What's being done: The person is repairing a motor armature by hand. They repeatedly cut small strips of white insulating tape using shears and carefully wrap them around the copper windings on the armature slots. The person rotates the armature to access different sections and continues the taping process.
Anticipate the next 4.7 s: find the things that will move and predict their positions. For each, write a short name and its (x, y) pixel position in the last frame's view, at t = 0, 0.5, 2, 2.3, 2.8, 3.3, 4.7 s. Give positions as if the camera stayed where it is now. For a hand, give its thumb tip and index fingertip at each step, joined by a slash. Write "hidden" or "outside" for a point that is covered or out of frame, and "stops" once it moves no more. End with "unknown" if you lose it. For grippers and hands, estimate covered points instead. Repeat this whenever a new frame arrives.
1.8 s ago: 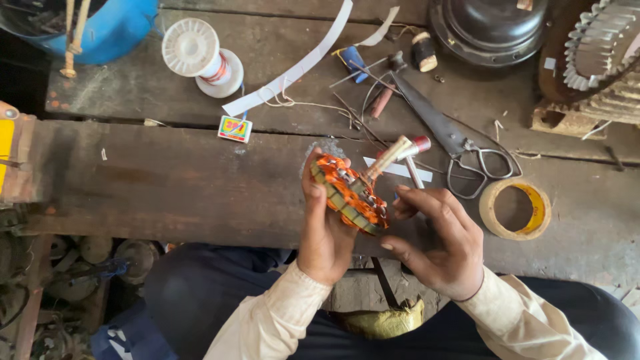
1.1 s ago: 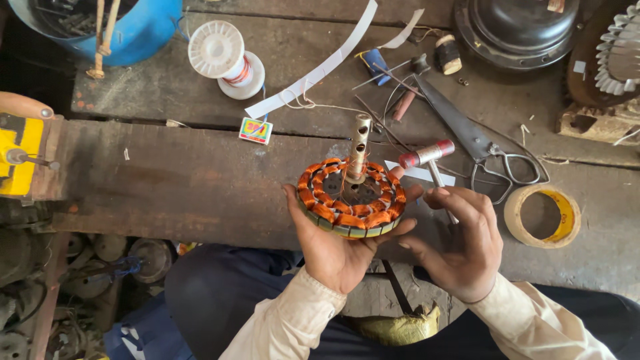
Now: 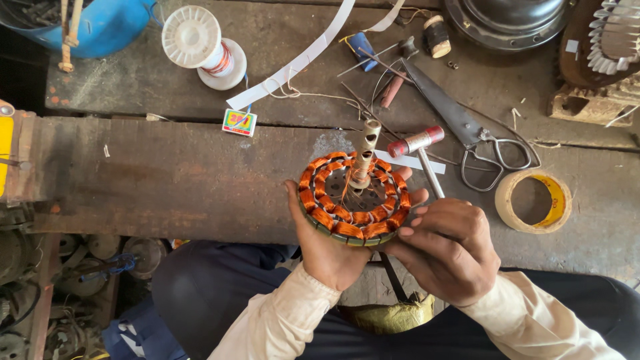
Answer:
copper-wound motor armature: (354, 198) (362, 203) (367, 192) (374, 193) (380, 184) (381, 193) (382, 194)
left hand: (281, 180)/(375, 155) (294, 187)/(384, 171) (340, 199)/(343, 166) (373, 224)/(334, 190) (381, 201)/(372, 160) (380, 191)/(369, 177) (378, 206)/(371, 199)
right hand: (382, 246)/(409, 231) (387, 244)/(416, 243) (391, 216)/(409, 192) (404, 202)/(414, 173) (402, 182)/(402, 151) (393, 188)/(400, 175) (393, 213)/(394, 203)

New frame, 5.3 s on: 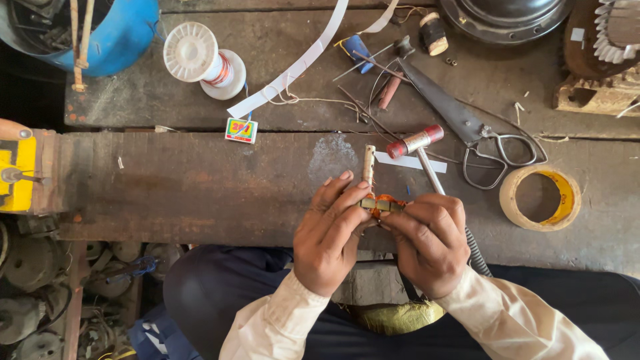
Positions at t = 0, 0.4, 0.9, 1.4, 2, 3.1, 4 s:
copper-wound motor armature: (378, 206) (378, 199) (364, 209) (365, 216) (359, 215) stops
large metal shears: (466, 127) (466, 127) (466, 127) (466, 127) (466, 127) (470, 136) (533, 123)
short white insulating strip: (411, 162) (411, 162) (411, 162) (411, 162) (411, 162) (411, 162) (397, 153)
left hand: (367, 216)/(362, 213) (363, 204)/(362, 197) (361, 208)/(349, 190) (365, 218)/(343, 184) (340, 127)/(329, 114) (351, 174)/(345, 169) (463, 153)/(461, 154)
right hand: (393, 223)/(389, 216) (397, 207)/(387, 199) (431, 177)/(425, 161) (436, 170)/(432, 160) (438, 180)/(437, 162) (495, 169)/(492, 131) (556, 160)/(566, 129)

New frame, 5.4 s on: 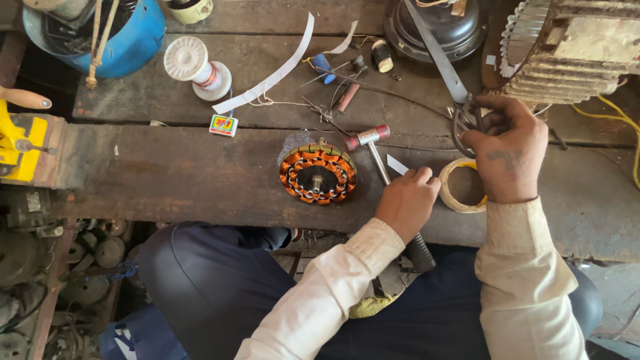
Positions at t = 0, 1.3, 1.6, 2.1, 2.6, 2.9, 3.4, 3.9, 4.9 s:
large metal shears: (459, 94) (460, 91) (466, 94) (477, 86) (382, 170) (367, 188) (370, 189) (370, 190) (375, 194)
short white insulating strip: (402, 169) (416, 176) (429, 182) (373, 125) (313, 68) (333, 79) (379, 101) (377, 95) (347, 107)
left hand: (430, 191)/(430, 189) (423, 182)/(398, 165) (428, 174)/(421, 168) (379, 136)/(375, 109) (301, 101)/(301, 78) (308, 100)/(313, 80) (335, 121)/(338, 107) (332, 122)/(332, 109) (323, 120)/(324, 107)
right hand: (467, 135)/(479, 103) (464, 135)/(478, 102) (472, 137)/(483, 104) (471, 117)/(465, 103) (391, 222)/(373, 177) (357, 238)/(361, 197) (356, 238)/(360, 193) (356, 236)/(360, 192) (361, 238)/(361, 195)

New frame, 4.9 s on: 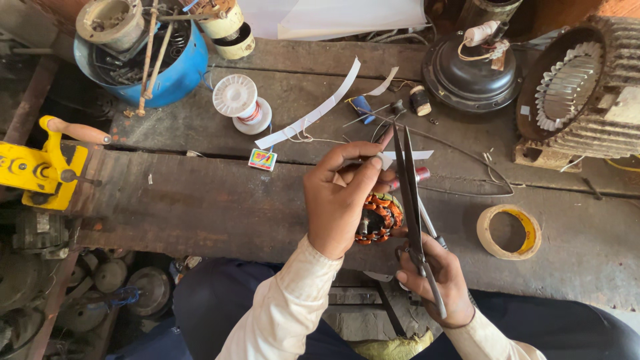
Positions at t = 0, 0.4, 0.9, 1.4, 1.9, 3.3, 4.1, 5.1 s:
large metal shears: (415, 236) (411, 237) (407, 238) (411, 240) (408, 241) (452, 179) (438, 149) (438, 149)
tiny white insulation piece: (386, 159) (388, 162) (383, 162) (384, 161) (382, 159) (370, 159) (393, 181) (405, 183)
left hand: (376, 165)/(377, 151) (380, 168)/(377, 151) (375, 168)/(374, 153) (376, 168)/(374, 149) (376, 168)/(374, 150) (373, 164)/(367, 151) (386, 183)/(389, 175) (397, 185)/(398, 176)
right hand: (398, 279)/(395, 234) (395, 284)/(392, 236) (394, 282)/(391, 237) (395, 279)/(392, 236) (392, 285)/(389, 237) (458, 205)/(476, 182) (403, 189)/(407, 178) (407, 194)/(414, 183)

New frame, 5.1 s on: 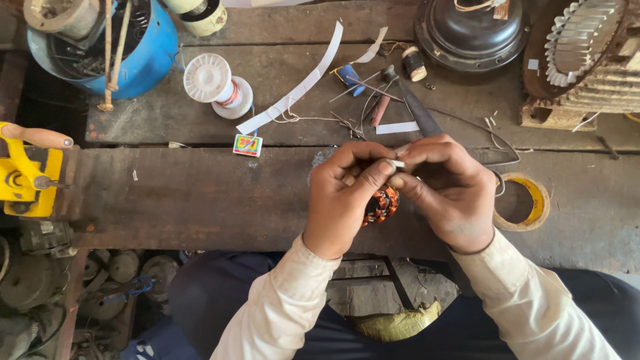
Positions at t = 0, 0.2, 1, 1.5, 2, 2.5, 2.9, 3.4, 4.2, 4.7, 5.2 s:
copper-wound motor armature: (368, 198) (368, 198) (368, 198) (368, 198) (371, 198) (371, 201) (372, 207) (376, 209) stops
tiny white insulation piece: (396, 164) (412, 173) (393, 169) (399, 177) (393, 179) (376, 208) (381, 210) (381, 215) (383, 218) stops
left hand: (387, 166)/(389, 156) (391, 170)/(389, 152) (382, 165)/(382, 162) (385, 172)/(387, 161) (370, 194)/(361, 177) (363, 209)/(361, 201) (363, 215)/(361, 208) (363, 218)/(365, 209) (362, 222)/(367, 212) stops
right hand: (399, 176)/(406, 164) (414, 178)/(422, 167) (400, 176)/(406, 162) (400, 180)/(413, 170) (400, 182)/(399, 170) (386, 224)/(383, 209) (390, 216)/(393, 208) (390, 226)/(390, 215) (390, 229)/(391, 220) stops

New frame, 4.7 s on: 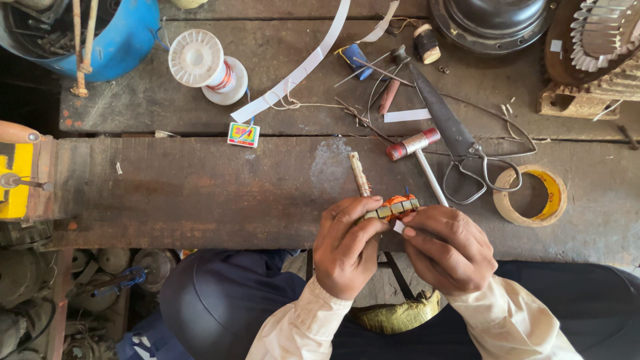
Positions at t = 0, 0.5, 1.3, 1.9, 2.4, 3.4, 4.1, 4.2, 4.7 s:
copper-wound motor armature: (387, 210) (387, 210) (388, 211) (391, 211) (393, 212) (378, 213) (367, 239) (368, 239) (371, 233)
tiny white insulation piece: (399, 227) (398, 226) (398, 225) (398, 218) (395, 221) (387, 218) hidden hidden hidden
left hand: (375, 224)/(380, 219) (375, 225)/(381, 220) (376, 226)/(381, 221) (378, 225)/(385, 220) (382, 226)/(389, 220) (384, 222)/(355, 211) (381, 268)/(357, 215) (381, 270)/(358, 218) (388, 264)/(374, 229)
right hand: (402, 235)/(411, 228) (400, 233)/(411, 229) (400, 233)/(409, 229) (405, 231)/(408, 220) (413, 236)/(404, 218) (397, 225)/(402, 208) (378, 267)/(400, 242) (377, 265)/(401, 244) (385, 249)/(405, 244)

